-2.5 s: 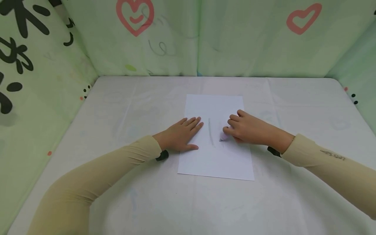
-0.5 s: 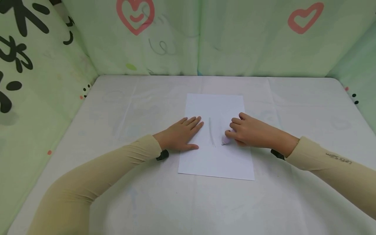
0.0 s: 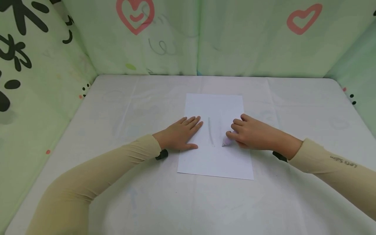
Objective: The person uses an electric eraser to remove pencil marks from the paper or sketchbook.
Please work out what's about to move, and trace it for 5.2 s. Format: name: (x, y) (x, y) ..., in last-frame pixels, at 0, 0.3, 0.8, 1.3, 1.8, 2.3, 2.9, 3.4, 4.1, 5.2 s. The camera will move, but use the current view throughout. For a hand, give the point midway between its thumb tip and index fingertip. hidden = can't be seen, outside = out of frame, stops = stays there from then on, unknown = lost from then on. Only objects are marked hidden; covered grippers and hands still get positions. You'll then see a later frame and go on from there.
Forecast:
lavender electric eraser: (227, 141) (227, 141) (227, 140) (227, 141) (227, 139) (225, 136) (225, 134) (227, 108) (219, 110) (215, 114)
right hand: (239, 135) (239, 135) (239, 134) (239, 133) (239, 132) (239, 129) (238, 127) (236, 108) (227, 108) (223, 112)

